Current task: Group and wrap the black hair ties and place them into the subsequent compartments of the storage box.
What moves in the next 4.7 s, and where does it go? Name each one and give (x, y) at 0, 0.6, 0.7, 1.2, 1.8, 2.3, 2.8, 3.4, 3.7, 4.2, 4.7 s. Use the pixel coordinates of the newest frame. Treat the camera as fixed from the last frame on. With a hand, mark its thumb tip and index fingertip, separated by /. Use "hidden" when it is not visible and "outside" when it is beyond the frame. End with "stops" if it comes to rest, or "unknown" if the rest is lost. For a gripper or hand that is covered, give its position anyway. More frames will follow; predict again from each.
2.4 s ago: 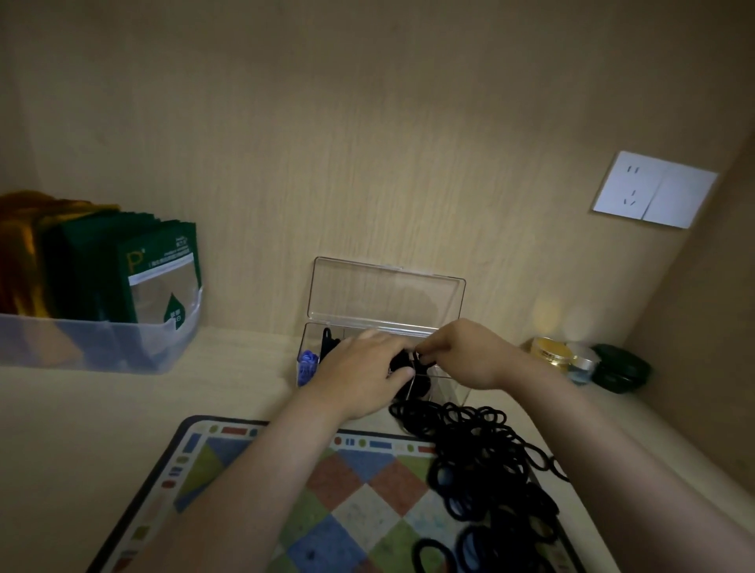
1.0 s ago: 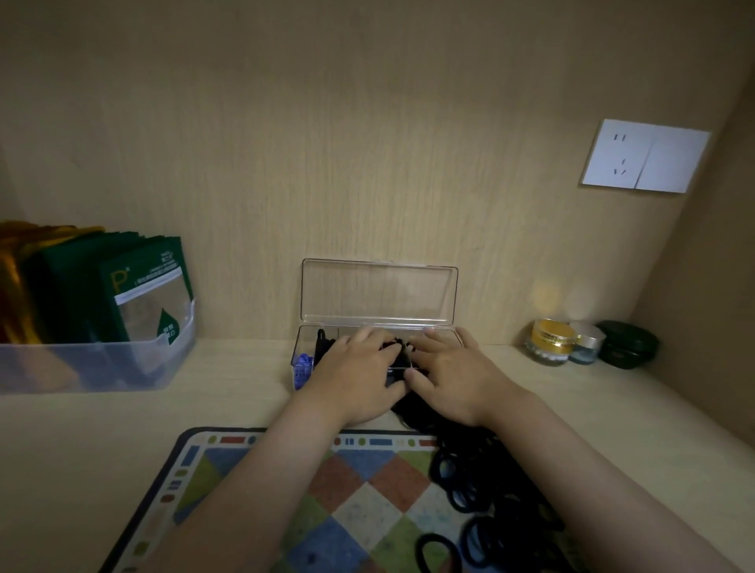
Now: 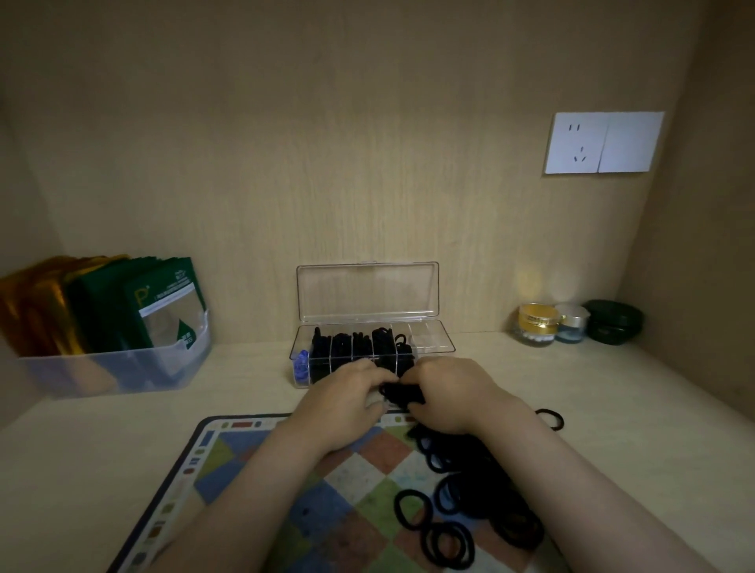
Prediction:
bundle of black hair ties: (399, 391) (380, 380) (373, 378) (391, 387) (363, 385) (375, 387) (379, 387) (384, 388) (385, 389) (399, 386) (387, 388)
left hand: (391, 400)/(404, 372) (378, 373)/(388, 372) (371, 373)/(381, 374) (393, 374)/(399, 385) (365, 379)/(365, 384) (377, 380)/(382, 375) (381, 381)/(388, 376) (385, 379)/(394, 376) (387, 381)/(396, 378) (395, 374)/(405, 379) (382, 383)/(385, 374)
right hand: (409, 400)/(400, 390) (396, 398)/(387, 396) (405, 399)/(394, 389) (394, 379)/(385, 374) (376, 421)/(374, 417) (418, 393)/(409, 393) (432, 418)/(408, 424) (429, 463)/(405, 448) (407, 412)/(400, 410) (399, 380)/(406, 388) (411, 446)/(414, 432)

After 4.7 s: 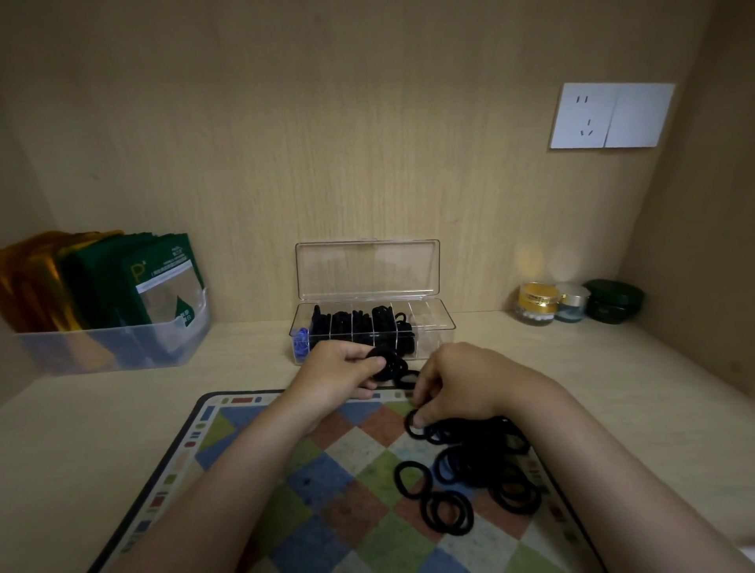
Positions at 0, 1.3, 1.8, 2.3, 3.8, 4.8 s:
bundle of black hair ties: (387, 364) (399, 367) (379, 361) (394, 363) (400, 309) (397, 320)
left hand: (382, 359)/(385, 351) (389, 349)/(404, 357) (377, 354)/(376, 341) (391, 355)/(392, 341) (376, 305)/(387, 289) (382, 311)/(386, 297)
right hand: (411, 419)/(413, 406) (398, 356)/(403, 358) (400, 398)/(394, 394) (391, 357)/(393, 360) (400, 301)/(411, 313) (404, 318)/(399, 311)

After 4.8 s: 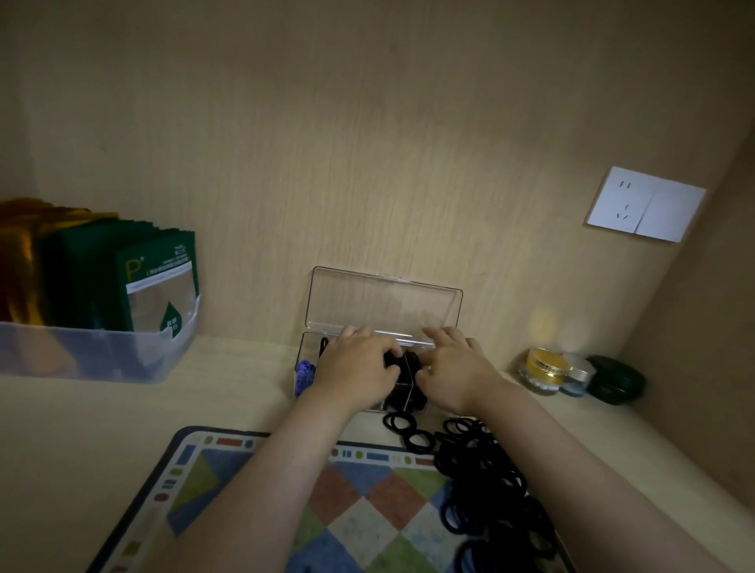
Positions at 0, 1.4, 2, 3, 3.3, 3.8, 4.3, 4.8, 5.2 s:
bundle of black hair ties: hidden (446, 445) (436, 422) (367, 395) (376, 405) (405, 414) (419, 419) (409, 430) (410, 428)
left hand: (399, 359)/(404, 344) (433, 432)/(439, 423) (427, 415)/(426, 419) (375, 394)/(373, 392) (378, 403)/(384, 400) (403, 412)/(401, 408) (423, 419)/(429, 413) (411, 426)/(412, 422) (411, 426)/(412, 421)
right hand: (420, 370)/(411, 358) (468, 447)/(451, 433) (447, 420)/(449, 430) (421, 421)/(409, 418) (407, 435)/(401, 431) (424, 402)/(419, 417) (429, 411)/(427, 422) (467, 519)/(426, 490) (454, 489)/(447, 485)

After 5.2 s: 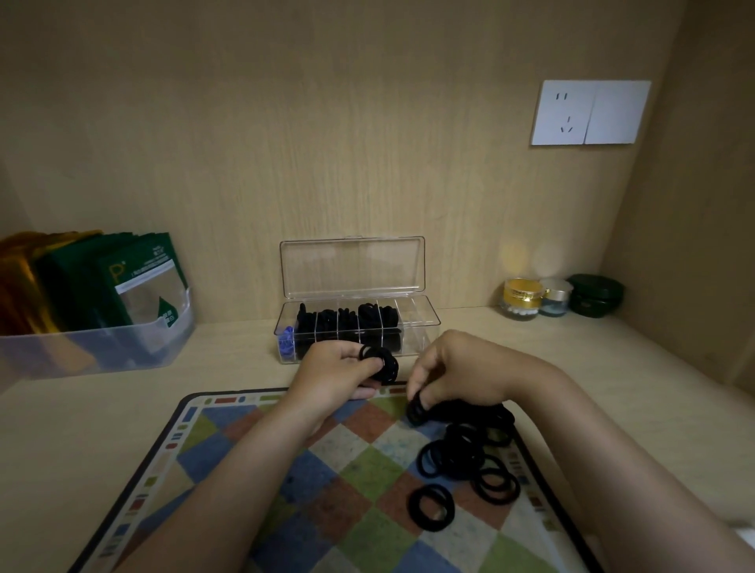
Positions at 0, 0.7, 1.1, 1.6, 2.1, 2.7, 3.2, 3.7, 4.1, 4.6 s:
bundle of black hair ties: (380, 364) (397, 363) (381, 364) (384, 363) (396, 357) (396, 350) (411, 332) (409, 302) (410, 322) (409, 325)
left hand: (380, 361)/(382, 358) (390, 358)/(400, 355) (376, 358)/(382, 351) (381, 355)/(386, 349) (394, 349)/(400, 349) (390, 351)/(399, 343) (402, 324)/(414, 319) (382, 302)/(389, 287) (388, 310)/(398, 288) (398, 314)/(400, 303)
right hand: (416, 404)/(406, 400) (391, 355)/(393, 351) (423, 384)/(410, 373) (426, 413)/(422, 408) (393, 350)/(397, 345) (394, 343)/(398, 327) (409, 328)/(408, 337) (408, 297)/(414, 303) (414, 317)/(419, 316) (415, 317)/(408, 331)

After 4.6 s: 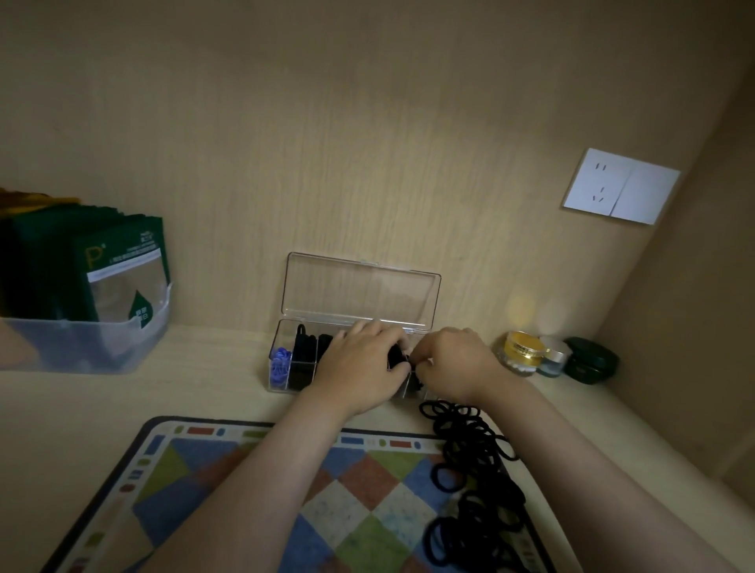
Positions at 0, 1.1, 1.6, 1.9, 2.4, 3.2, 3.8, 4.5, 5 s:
bundle of black hair ties: hidden (450, 421) (463, 387) (458, 385) (456, 390) (422, 386) (455, 394) (436, 390) (435, 395)
left hand: (409, 358)/(411, 343) (432, 417)/(444, 415) (440, 377)/(451, 386) (446, 374)/(457, 380) (465, 389)/(467, 383) (432, 379)/(441, 366) (458, 366)/(465, 386) (435, 385)/(447, 374) (436, 390)/(446, 377)
right hand: (425, 362)/(413, 375) (475, 419)/(451, 412) (478, 390)/(463, 380) (466, 392)/(454, 367) (456, 388)/(452, 386) (451, 422)/(440, 416) (452, 389)/(455, 410) (480, 442)/(462, 420) (467, 431)/(468, 432)

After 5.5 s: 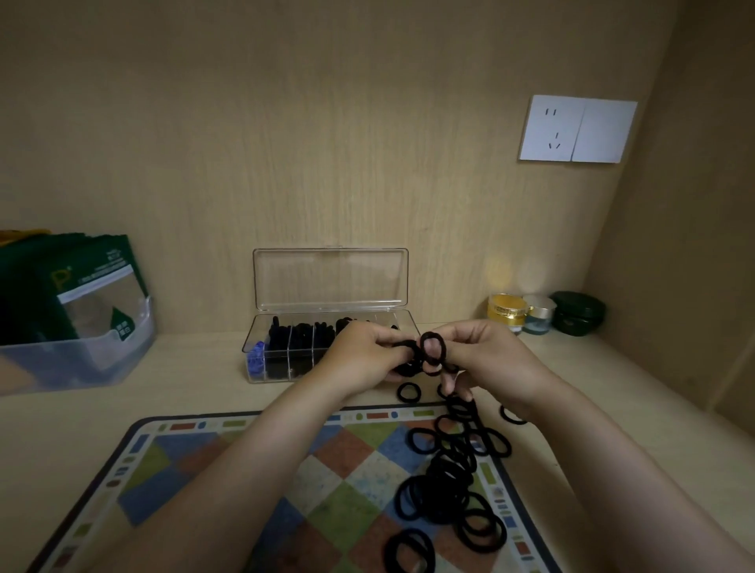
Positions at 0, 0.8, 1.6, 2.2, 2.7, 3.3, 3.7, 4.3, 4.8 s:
bundle of black hair ties: (413, 356) (414, 352) (423, 352) (413, 343) (388, 307) (393, 338) stops
black hair tie: (408, 392) (408, 392) (408, 392) (408, 392) (408, 392) (408, 392) (408, 392) (408, 392) (435, 399)
left hand: (415, 351)/(423, 341) (409, 346)/(418, 338) (418, 333)/(434, 341) (410, 333)/(411, 323) (367, 329)/(367, 307) (366, 330)/(367, 305) (367, 329)/(366, 303) (383, 329)/(379, 294) (433, 387)/(459, 383)
right hand: (422, 346)/(417, 354) (437, 335)/(433, 338) (419, 340)/(424, 340) (418, 341)/(406, 341) (385, 298)/(389, 304) (394, 325)/(399, 322) (391, 323)/(383, 328) (406, 330)/(386, 316) (514, 398)/(480, 398)

